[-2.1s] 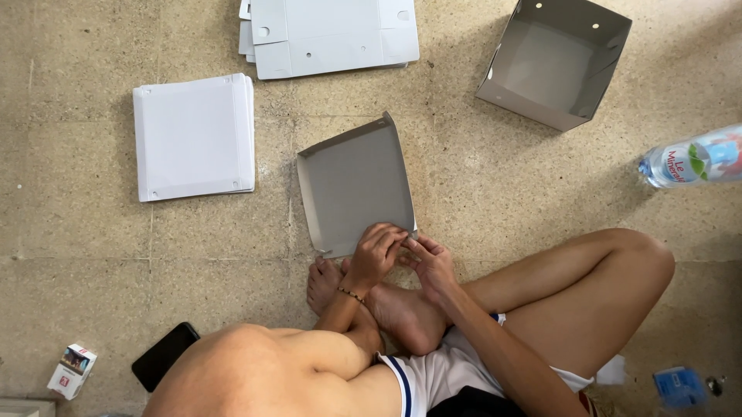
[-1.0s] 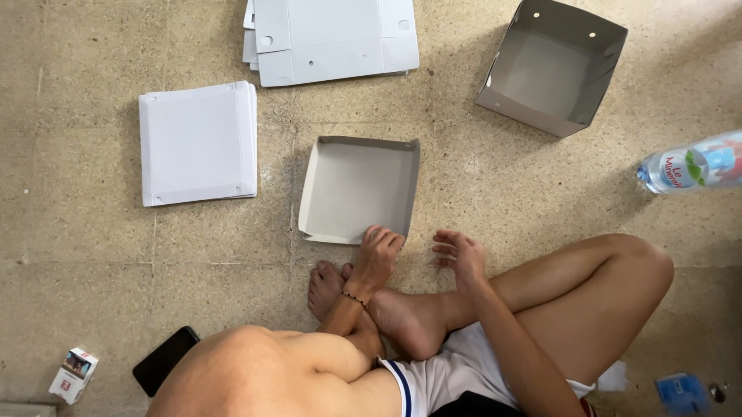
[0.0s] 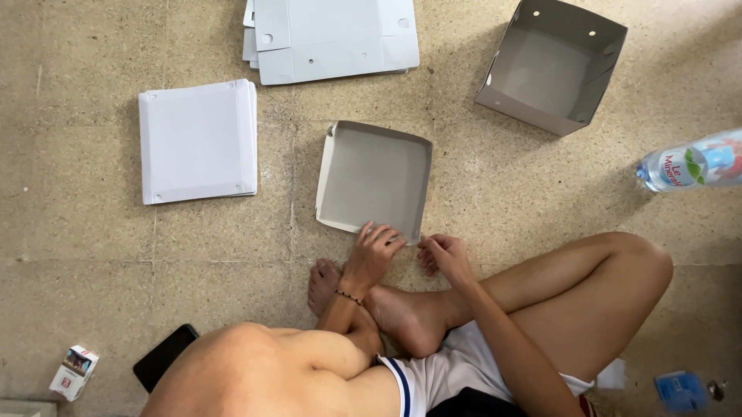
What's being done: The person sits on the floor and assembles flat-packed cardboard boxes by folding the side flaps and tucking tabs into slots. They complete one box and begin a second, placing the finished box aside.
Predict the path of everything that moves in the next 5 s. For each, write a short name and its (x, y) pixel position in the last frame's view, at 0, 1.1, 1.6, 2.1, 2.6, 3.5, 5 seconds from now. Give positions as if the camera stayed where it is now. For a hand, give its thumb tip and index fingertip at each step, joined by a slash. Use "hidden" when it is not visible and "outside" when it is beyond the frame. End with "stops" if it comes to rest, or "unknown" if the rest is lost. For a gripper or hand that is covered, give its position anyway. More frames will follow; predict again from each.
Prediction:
shallow white cardboard box lid with grey inside: (374, 182) (391, 175) (388, 176) (388, 177) (386, 178) (385, 177) (392, 187)
left hand: (401, 246)/(403, 241) (403, 243)/(404, 237) (399, 241)/(407, 233) (401, 244)/(404, 238) (398, 246)/(403, 244) (403, 244)/(404, 237) (338, 231)/(343, 223)
right hand: (424, 239)/(420, 248) (416, 241)/(412, 245) (414, 242)/(409, 247) (413, 242)/(408, 247) (411, 243)/(409, 253) (410, 244)/(408, 246) (438, 228)/(438, 229)

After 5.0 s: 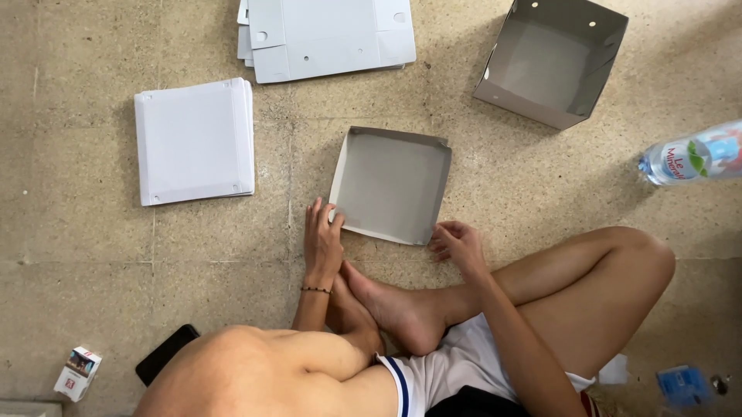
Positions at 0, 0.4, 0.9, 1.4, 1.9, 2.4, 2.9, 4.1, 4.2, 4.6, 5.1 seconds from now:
shallow white cardboard box lid with grey inside: (390, 186) (390, 189) (352, 192) (286, 201) (380, 248) (404, 255) (382, 201) (355, 186) (361, 186) (364, 187) (369, 181)
deep grey cardboard box base with holes: (551, 61) (551, 61) (551, 61) (550, 49) (391, 168) (363, 190) stops
left hand: (336, 232)/(340, 224) (403, 254)/(407, 241) (392, 240)/(389, 241) (240, 250)/(235, 243) (305, 222)/(316, 211) (332, 215)/(348, 205) (334, 223)/(310, 192) (337, 232)/(313, 214) (340, 230)/(316, 213) (334, 233)/(312, 212) (346, 238)/(336, 235)
right hand: (436, 228)/(436, 228) (426, 242)/(430, 242) (458, 209)/(467, 197) (518, 123)/(527, 110) (447, 237)/(437, 219) (460, 254)/(466, 231) (432, 173)/(451, 155) (401, 149)/(415, 141) (408, 149)/(425, 146) (421, 175)/(442, 184) (439, 203)/(445, 206)

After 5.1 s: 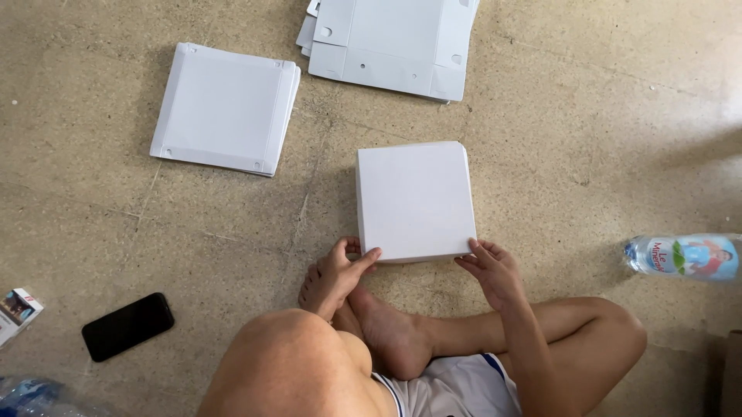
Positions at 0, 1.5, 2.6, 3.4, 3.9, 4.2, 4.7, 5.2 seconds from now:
shallow white cardboard box lid with grey inside: (416, 202) (420, 191) (416, 217) (420, 222) stops
left hand: (378, 250)/(360, 245) (370, 186)/(346, 177) (385, 171)/(380, 164) (390, 172)/(382, 167) (390, 174)/(382, 167) (390, 173)/(383, 167) (390, 171)/(383, 166) (381, 168)/(378, 165)
right hand: (472, 240)/(472, 245) (485, 197)/(493, 196) (464, 179)/(462, 169) (481, 181)/(466, 182) (476, 181)/(467, 184) (476, 174)/(469, 178) (473, 167)/(476, 157) (460, 169)/(450, 172)

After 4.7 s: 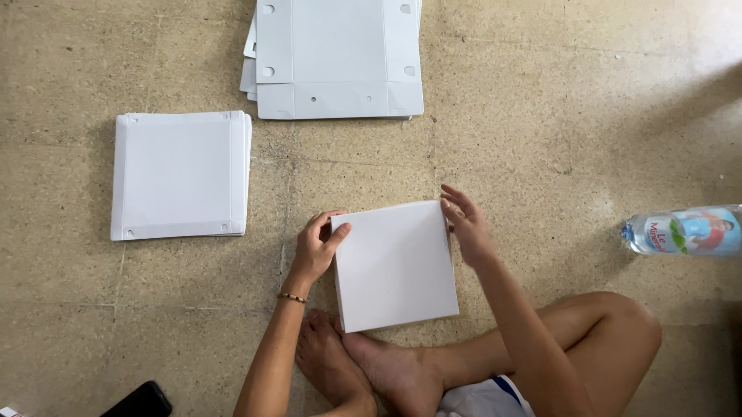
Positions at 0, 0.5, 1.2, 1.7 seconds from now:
shallow white cardboard box lid with grey inside: (395, 265) (392, 267) (391, 264) (423, 235)
left hand: (352, 224)/(345, 215) (342, 223)/(340, 216) (337, 277)/(307, 260) (389, 295)/(360, 250)
right hand: (438, 199)/(441, 186) (426, 202)/(417, 205) (455, 278)/(460, 266) (475, 286)/(480, 269)

